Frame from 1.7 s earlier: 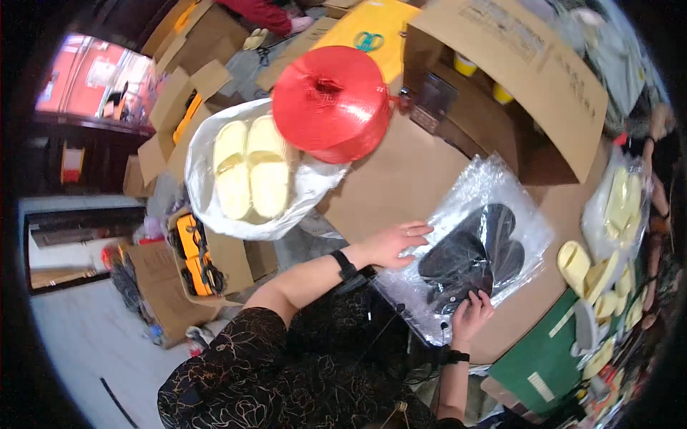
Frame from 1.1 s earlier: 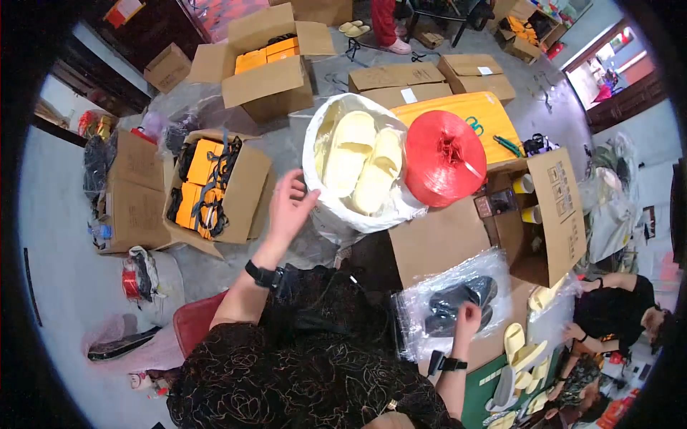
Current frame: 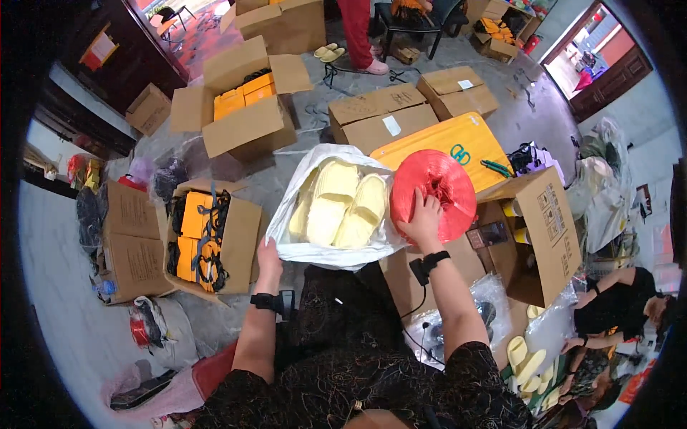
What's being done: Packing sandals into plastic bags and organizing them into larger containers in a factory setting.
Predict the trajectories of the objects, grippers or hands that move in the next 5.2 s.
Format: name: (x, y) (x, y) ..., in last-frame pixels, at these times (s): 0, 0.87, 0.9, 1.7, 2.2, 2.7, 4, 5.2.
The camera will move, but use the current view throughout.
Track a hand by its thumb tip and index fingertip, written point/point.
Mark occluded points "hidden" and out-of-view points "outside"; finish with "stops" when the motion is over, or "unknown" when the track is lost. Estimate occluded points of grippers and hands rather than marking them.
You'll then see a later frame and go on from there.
white woven sack: (335, 209) (289, 213) (294, 211) (215, 206) (234, 232) (252, 183) hidden outside
left hand: (270, 234)/(272, 229) (248, 254)/(251, 248) (250, 256)/(252, 250) (171, 259)/(168, 248) (260, 239)/(249, 227) (235, 184)/(233, 170) unknown
right hand: (402, 222)/(420, 188) (355, 171)/(365, 172) (351, 171)/(356, 174) (240, 105)/(237, 114) (234, 235)/(235, 230) (349, 230)/(341, 242) (95, 295)/(83, 286) (204, 380)/(209, 383)

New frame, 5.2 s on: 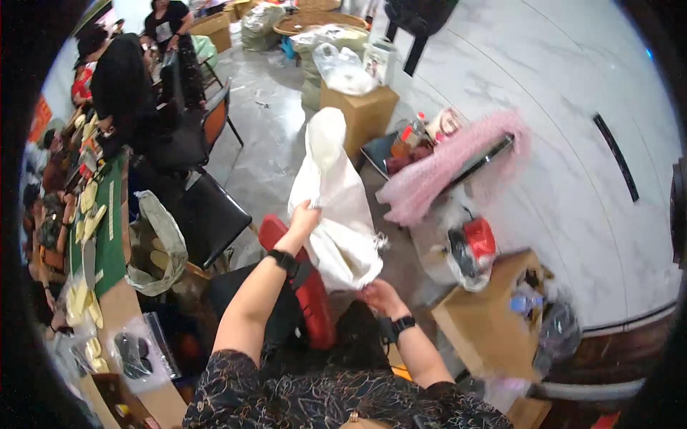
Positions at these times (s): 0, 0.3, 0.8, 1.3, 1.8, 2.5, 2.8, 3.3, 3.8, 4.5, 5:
white woven sack: (333, 204) (337, 198) (340, 196) (337, 141) (316, 60) (291, 22) (281, 14) (273, 4) (267, 2) (237, 3) (225, 10)
left hand: (321, 208)/(317, 201) (314, 209)/(311, 205) (305, 209)/(306, 208) (310, 148)/(312, 143) (302, 70)/(304, 67) (278, 24)/(280, 23) (274, 16)/(276, 15) (269, 4)/(271, 4) outside outside (229, 8)/(229, 8)
right hand: (366, 281)/(359, 279) (385, 255)/(382, 254) (388, 231)/(383, 230) (411, 163)/(408, 166) (356, 91)/(352, 94) (316, 46)/(314, 48) (297, 32)/(295, 32) (284, 17)/(283, 14) (274, 12)/(273, 10) (249, 7)/(249, 6) (241, 8)/(231, 9)

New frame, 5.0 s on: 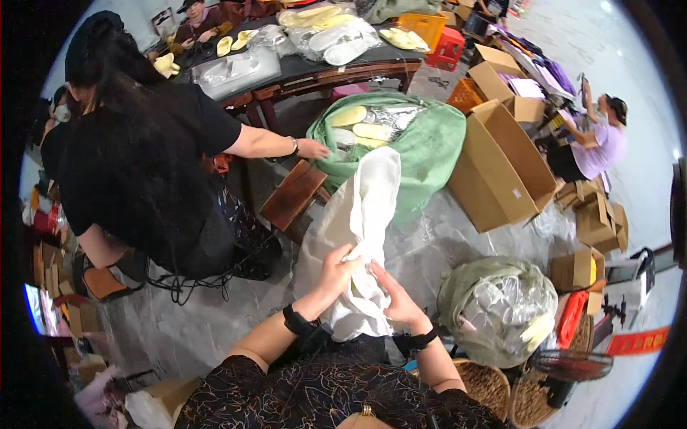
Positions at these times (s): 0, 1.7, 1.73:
white woven sack: (352, 241) (369, 172) (370, 168)
left hand: (360, 259)/(364, 254) (401, 146)/(399, 149) (401, 141)/(399, 144)
right hand: (370, 306)/(373, 264) (419, 215)/(410, 207) (420, 214)/(411, 206)

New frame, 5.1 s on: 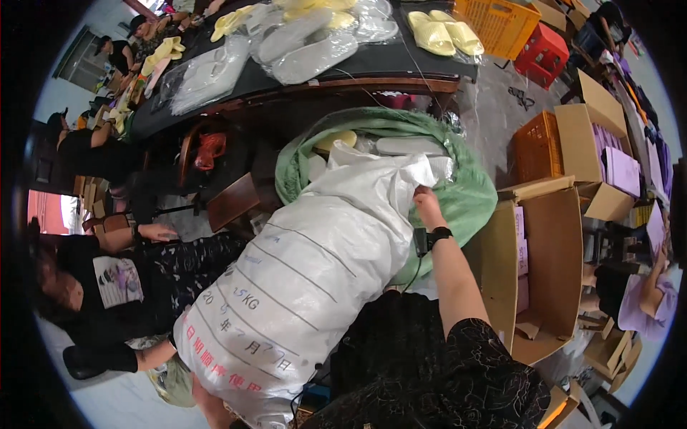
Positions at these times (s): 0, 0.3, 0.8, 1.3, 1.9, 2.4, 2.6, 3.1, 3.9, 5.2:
white woven sack: (301, 279) (323, 261) (307, 285) (309, 368) (414, 292) (495, 173) (356, 115) (329, 144) (560, 94) (74, 333)
large green woven sack: (429, 193) (429, 193) (457, 201) (493, 218) (519, 229) (489, 249) (472, 249) (456, 236) (462, 307) (462, 307)
left hand: (196, 356)/(205, 346) (187, 357)/(195, 345) (176, 364)/(178, 351) unknown
right hand: (431, 196)/(429, 187) (441, 220)/(435, 201) (441, 284)/(445, 277) (475, 292)/(481, 283) (480, 309)/(485, 289) (460, 232)/(464, 233) (441, 244)/(450, 245) (461, 295)/(460, 284) (526, 185)/(521, 173) unknown

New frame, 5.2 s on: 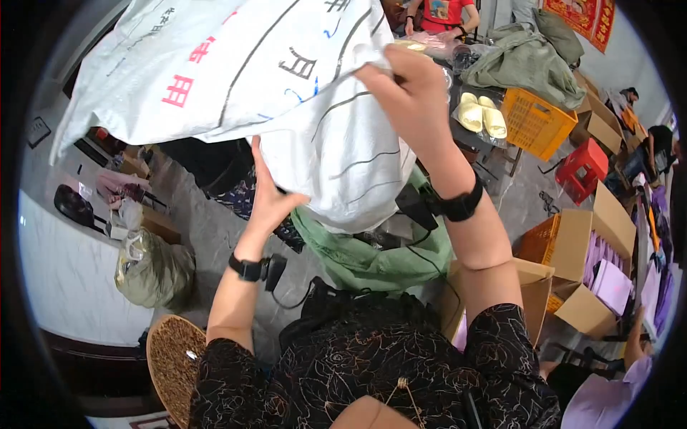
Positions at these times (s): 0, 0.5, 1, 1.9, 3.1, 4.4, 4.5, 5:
white woven sack: (274, 91) (286, 91) (298, 86) (306, 131) (362, 105) (218, 190) (212, 193) (193, 251)
large green woven sack: (376, 252) (376, 252) (399, 227) (428, 233) (397, 254) (389, 241) (389, 243) (378, 235)
left hand: (303, 187)/(262, 135) (274, 140)/(279, 135) (188, 23)/(195, 21) (142, 28)/(166, 12) (250, 32)/(252, 27) (67, 270)/(65, 257) (65, 293)/(62, 285) (85, 356)/(72, 364)
right hand: (358, 81)/(385, 91) (401, 242)/(408, 225) (408, 271)/(402, 262) (403, 276)/(400, 272) (407, 266)/(406, 256) (399, 255)/(407, 247) (402, 249)/(406, 241) (353, 216)/(363, 186)

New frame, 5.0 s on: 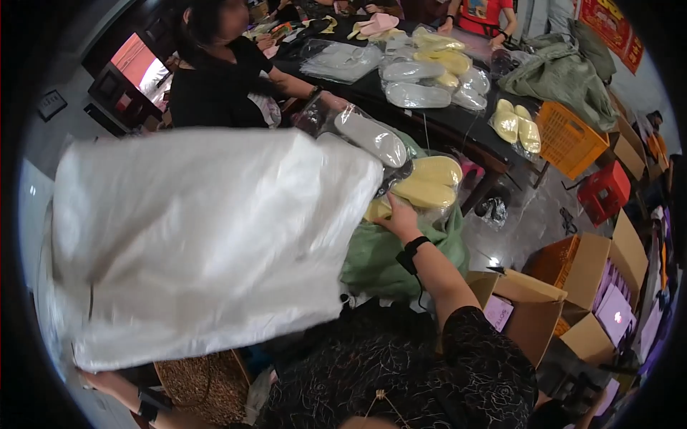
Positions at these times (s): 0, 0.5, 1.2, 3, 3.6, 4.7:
white woven sack: (204, 241) (201, 334) (220, 310) (200, 294) (174, 249) (142, 163)
large green woven sack: (399, 241) (364, 212) (377, 214) (357, 218) (357, 218) hidden
left hand: (87, 346)/(73, 353) (138, 401)/(127, 404) (158, 355)/(146, 348) (154, 329)/(154, 320) (140, 265)/(142, 255) (133, 168)/(136, 168)
right hand: (375, 219)/(388, 189) (419, 243)/(422, 231) (461, 228)/(463, 236) (362, 247)/(376, 235) (235, 242)/(242, 247) (149, 156)/(151, 158)

